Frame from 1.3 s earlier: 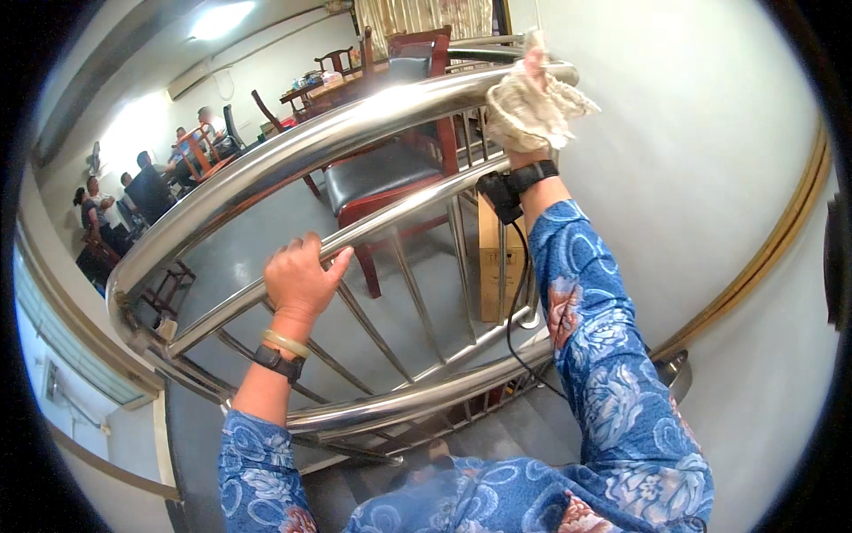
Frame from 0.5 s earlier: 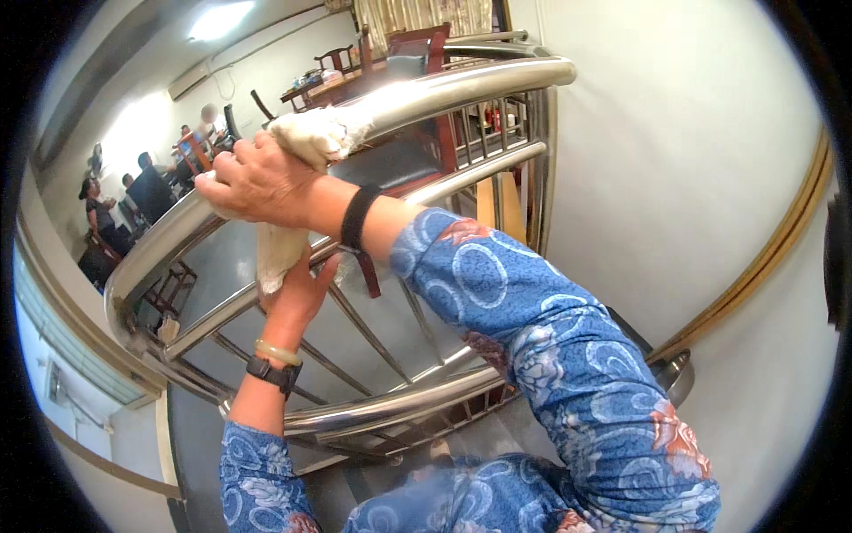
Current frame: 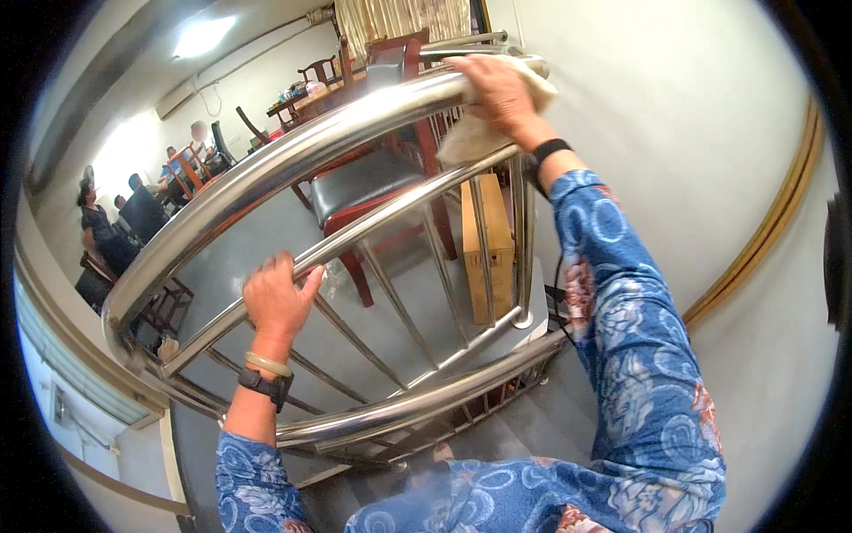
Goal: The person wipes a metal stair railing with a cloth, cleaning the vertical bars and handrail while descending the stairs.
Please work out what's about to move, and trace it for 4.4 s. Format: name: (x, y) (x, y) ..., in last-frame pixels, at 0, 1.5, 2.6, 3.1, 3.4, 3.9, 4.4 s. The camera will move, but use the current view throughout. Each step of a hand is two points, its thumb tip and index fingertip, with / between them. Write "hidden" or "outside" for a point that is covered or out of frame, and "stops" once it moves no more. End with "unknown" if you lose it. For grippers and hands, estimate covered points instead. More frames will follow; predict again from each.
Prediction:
off-white cleaning cloth: (495, 117) (552, 137) (527, 128) (530, 123) (534, 124) (532, 119) (548, 145)
right hand: (471, 93)/(447, 61) (579, 115)/(561, 113) (511, 117)/(508, 105) (509, 110)/(512, 106) (509, 123)/(518, 118) (519, 134)/(504, 112) (541, 164)/(519, 139)

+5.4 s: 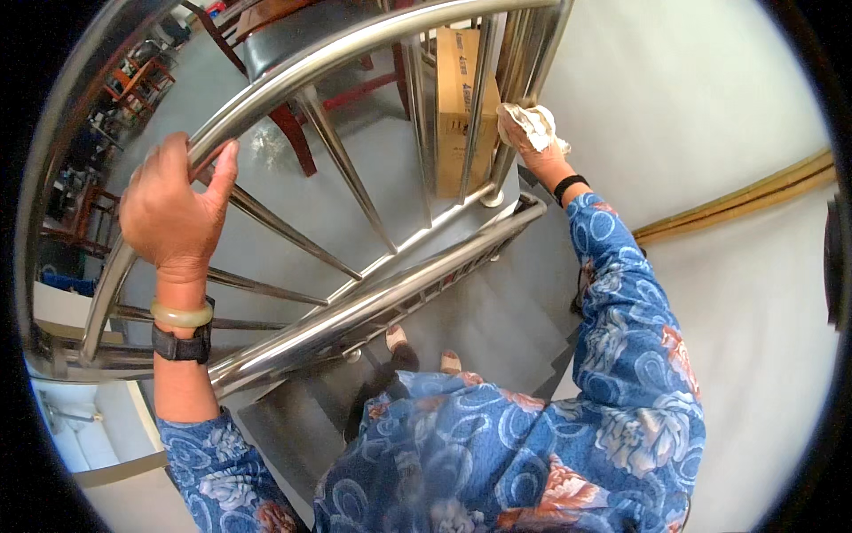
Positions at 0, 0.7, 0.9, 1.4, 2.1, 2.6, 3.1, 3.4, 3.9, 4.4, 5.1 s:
off-white cleaning cloth: (531, 128) (520, 145) (512, 155) (486, 177) (475, 196) (458, 225) (441, 213) (442, 214) (440, 226) (365, 298) (468, 221)
left hand: (226, 139)/(182, 145) (212, 144)/(173, 140) (214, 145)/(176, 138) (200, 157)/(163, 145) (188, 151)/(156, 144) (197, 145)/(159, 141) (196, 144)/(159, 140) (197, 144)/(160, 138) (207, 140)/(170, 135) (195, 137)/(159, 132) (189, 139)/(153, 135)
right hand: (516, 129)/(501, 109) (503, 148)/(498, 127) (500, 162)/(496, 145) (481, 196)/(470, 181) (469, 211)/(461, 188) (464, 217)/(452, 212) (450, 226)/(441, 202) (445, 226)/(435, 208) (439, 238)/(431, 221) (359, 336)/(346, 305) (490, 209)/(475, 204)

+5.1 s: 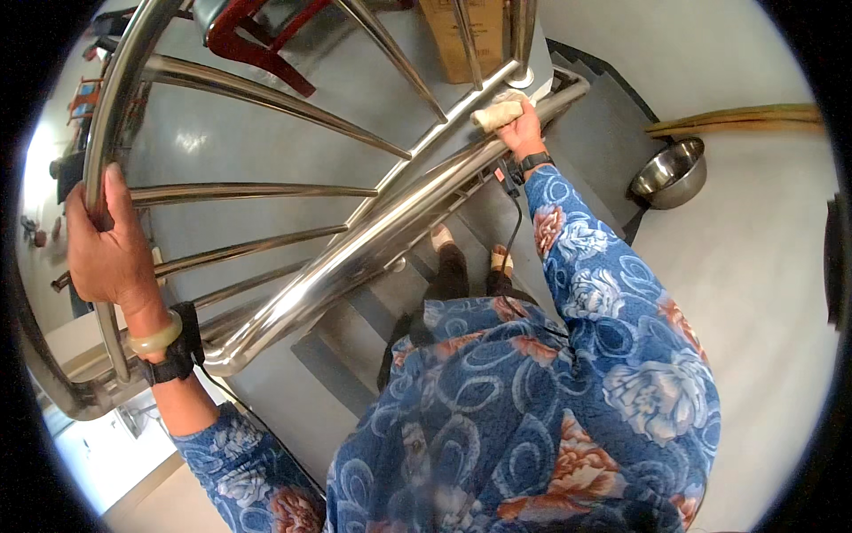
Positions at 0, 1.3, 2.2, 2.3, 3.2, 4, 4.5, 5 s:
off-white cleaning cloth: (498, 113) (464, 141) (366, 210) (352, 224) (435, 159) (443, 164) (441, 158) (462, 138)
left hand: (115, 166)/(91, 179) (116, 165)/(91, 178) (114, 160)/(87, 172) (119, 154)/(88, 167) (111, 204)/(105, 201) (71, 274)/(72, 258) (59, 212)/(60, 222) (67, 158)/(63, 166)
right hand: (522, 98)/(504, 93) (491, 122)/(459, 122) (342, 255)/(339, 241) (326, 276)/(320, 254) (405, 194)/(404, 175) (406, 189)/(417, 188) (400, 183)/(412, 182) (428, 158)/(437, 155)

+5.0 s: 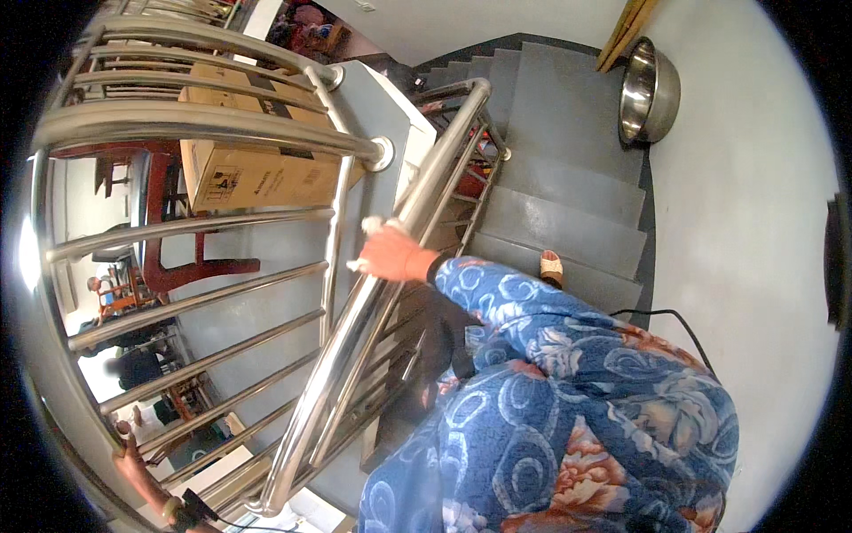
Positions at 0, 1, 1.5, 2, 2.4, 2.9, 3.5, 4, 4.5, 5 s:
off-white cleaning cloth: (375, 235) (633, 262) (616, 296) (624, 318) (612, 303) (615, 308) (595, 297) (597, 301) (596, 327) (607, 323)
left hand: (128, 433)/(128, 440) (120, 410)/(120, 413) (119, 398)/(120, 403) (110, 387)/(115, 394) (107, 387)/(108, 390) (110, 383)/(111, 385) (107, 390)/(107, 392) (107, 390)/(108, 392) (97, 350)/(97, 353) (101, 369)/(102, 373)
right hand: (365, 273)/(372, 263) (638, 239)/(629, 254) (625, 278)/(616, 284) (629, 296)/(625, 307) (613, 296)/(617, 286) (616, 295)/(611, 302) (599, 294)/(596, 292) (597, 289)/(593, 291) (595, 322)/(595, 322) (608, 306)/(606, 321)

